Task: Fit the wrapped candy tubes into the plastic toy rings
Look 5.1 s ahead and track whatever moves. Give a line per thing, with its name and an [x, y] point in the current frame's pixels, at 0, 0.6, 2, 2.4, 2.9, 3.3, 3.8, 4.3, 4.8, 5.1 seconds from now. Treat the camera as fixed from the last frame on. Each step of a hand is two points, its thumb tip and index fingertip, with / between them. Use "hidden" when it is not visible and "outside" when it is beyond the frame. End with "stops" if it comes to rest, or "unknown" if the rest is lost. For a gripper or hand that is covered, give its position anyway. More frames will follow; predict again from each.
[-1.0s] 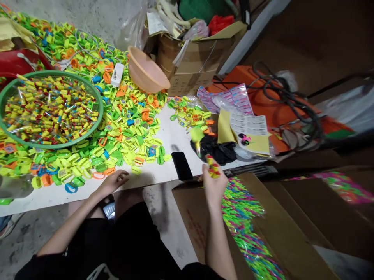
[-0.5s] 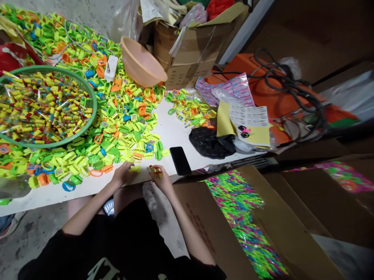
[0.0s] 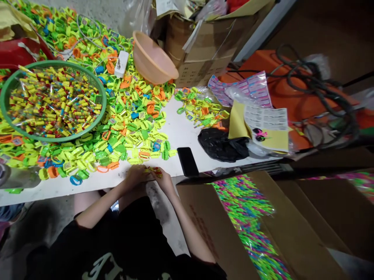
yellow plastic toy ring: [146, 170] [137, 177] [173, 165] hidden hidden hidden hidden hidden hidden hidden
yellow plastic toy ring: hidden hidden hidden [134, 160] [129, 161] [128, 166] [127, 169] [118, 188] [126, 176] [126, 175]
small bunch of wrapped candy tubes: [157, 173] [151, 178] [195, 173] [170, 169] [145, 161] [144, 164] [141, 167] [134, 180] [137, 172] [144, 172]
left hand: [150, 172]/[146, 171] [142, 181]/[135, 178] [144, 169]/[143, 161] [130, 163]/[130, 158] [128, 161]/[126, 160] [131, 169]/[124, 170] [130, 174]/[125, 172] [129, 172]/[131, 172] [130, 171]/[131, 171] [133, 177]/[129, 174]
right hand: [152, 171]/[152, 170] [143, 179]/[143, 178] [200, 163]/[197, 160] [163, 168]/[162, 163] [141, 163]/[140, 160] [137, 168]/[137, 158] [134, 170]/[135, 165] [125, 186]/[121, 177] [132, 172]/[130, 167] [137, 173]/[133, 166]

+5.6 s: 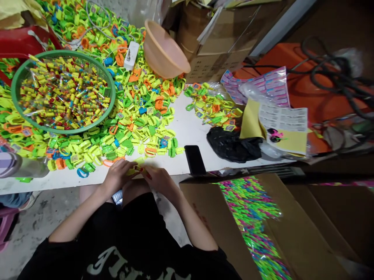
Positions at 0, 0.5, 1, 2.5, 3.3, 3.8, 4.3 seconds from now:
yellow plastic toy ring: [133, 170] [138, 183] [220, 129] stops
orange plastic toy ring: [119, 159] [119, 159] [118, 161] hidden hidden [198, 115] [191, 114]
small bunch of wrapped candy tubes: [144, 172] [144, 184] [218, 164] [144, 178] [146, 185] [203, 157] [153, 160]
left hand: [137, 172]/[137, 165] [140, 187]/[137, 187] [116, 167]/[115, 160] [135, 172]/[132, 175] [137, 182]/[134, 184] [135, 166]/[133, 159] [129, 166]/[129, 164]
right hand: [142, 173]/[138, 168] [141, 188]/[141, 189] [206, 158]/[205, 155] [140, 180]/[136, 173] [138, 183]/[135, 182] [195, 149]/[194, 142] [142, 160]/[140, 156]

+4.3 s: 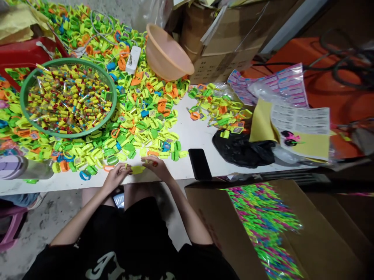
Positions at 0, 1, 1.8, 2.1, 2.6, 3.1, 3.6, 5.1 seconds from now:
yellow plastic toy ring: [137, 170] [135, 178] [133, 179] [133, 179] [133, 185] [133, 177] [132, 181] [137, 185]
small bunch of wrapped candy tubes: [154, 163] [147, 179] [143, 179] [143, 180] [141, 185] [148, 178] [146, 182] [146, 183]
left hand: [129, 170]/[129, 167] [125, 183]/[131, 174] [124, 185]/[130, 180] [126, 187]/[132, 182] [131, 188]/[139, 175] [127, 180]/[128, 174] [126, 186]/[132, 180] [133, 184]/[135, 182]
right hand: [143, 164]/[141, 160] [135, 180]/[130, 173] [133, 181]/[127, 173] [133, 182]/[127, 175] [132, 186]/[128, 185] [135, 179]/[130, 174] [136, 184]/[130, 179] [135, 183]/[136, 181]

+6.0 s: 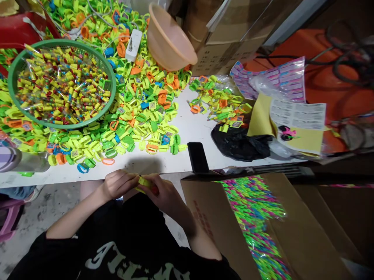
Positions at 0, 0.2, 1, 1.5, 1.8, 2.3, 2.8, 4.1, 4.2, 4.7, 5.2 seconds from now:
yellow plastic toy ring: [144, 182] [143, 183] [144, 184] [140, 182] [136, 176] [131, 172] [129, 163] [118, 175] [118, 175] [119, 182] [118, 178]
small bunch of wrapped candy tubes: [154, 188] [157, 192] [160, 194] [156, 193] [152, 183] [148, 176] [144, 167] [134, 187] [134, 187] [133, 180] [128, 175]
left hand: [136, 183]/[139, 180] [137, 184]/[137, 180] [129, 188]/[139, 182] [129, 184]/[137, 180] [127, 175]/[130, 174] [127, 169]/[130, 166] [124, 167]/[124, 158] [124, 182]/[117, 174] [124, 182]/[117, 175] [123, 182]/[124, 178] [123, 179]/[123, 176]
right hand: [141, 186]/[141, 182] [141, 190]/[142, 183] [140, 191]/[139, 182] [138, 188]/[135, 179] [135, 180]/[132, 171] [136, 171]/[131, 166] [136, 161]/[132, 157] [129, 188]/[122, 182] [128, 189]/[122, 182] [128, 184]/[125, 179] [123, 177]/[122, 174]

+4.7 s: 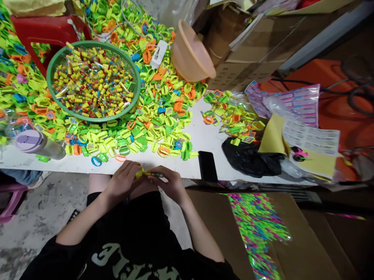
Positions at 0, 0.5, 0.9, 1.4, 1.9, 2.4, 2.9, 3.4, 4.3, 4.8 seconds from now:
small bunch of wrapped candy tubes: [154, 174] [147, 170] hidden hidden hidden hidden hidden hidden hidden hidden
large handful of wrapped candy tubes: hidden hidden hidden hidden hidden hidden hidden [95, 99] [94, 80] [94, 71]
left hand: [143, 175]/[144, 172] [140, 173]/[140, 170] [126, 172]/[129, 164] [114, 169]/[118, 162] [88, 130]/[78, 116] [84, 117]/[67, 94] [91, 114]/[80, 87] [89, 109]/[84, 86] [93, 89]/[88, 73] [91, 79]/[88, 63]
right hand: [149, 177]/[145, 172] [142, 171]/[140, 169] [229, 146]/[240, 138] [150, 145]/[153, 134] [110, 115]/[104, 89] [115, 112]/[101, 89] [113, 108]/[103, 90] [111, 107]/[101, 89] unknown

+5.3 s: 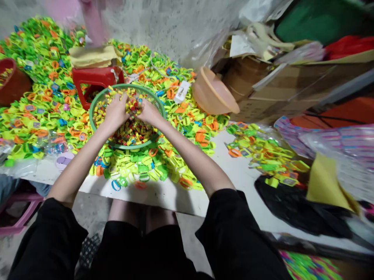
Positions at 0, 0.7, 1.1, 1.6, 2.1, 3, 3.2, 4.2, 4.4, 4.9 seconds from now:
large handful of wrapped candy tubes: [133, 106] [160, 122] [169, 167] [172, 188] [176, 180] [177, 182] stops
left hand: [130, 114]/[127, 100] [157, 129]/[155, 112] [163, 169]/[166, 159] [168, 191]/[168, 182] [174, 182]/[173, 172] [168, 182]/[172, 172] [168, 183]/[171, 173] [161, 198]/[161, 191] [161, 198]/[161, 191] [170, 214]/[171, 203]
right hand: [130, 114]/[131, 105] [155, 128]/[157, 119] [169, 170]/[168, 162] [171, 192]/[169, 185] [176, 183]/[174, 177] [187, 185]/[182, 173] [188, 188]/[182, 174] [190, 193]/[187, 189] [186, 192]/[185, 191] [191, 216]/[186, 202]

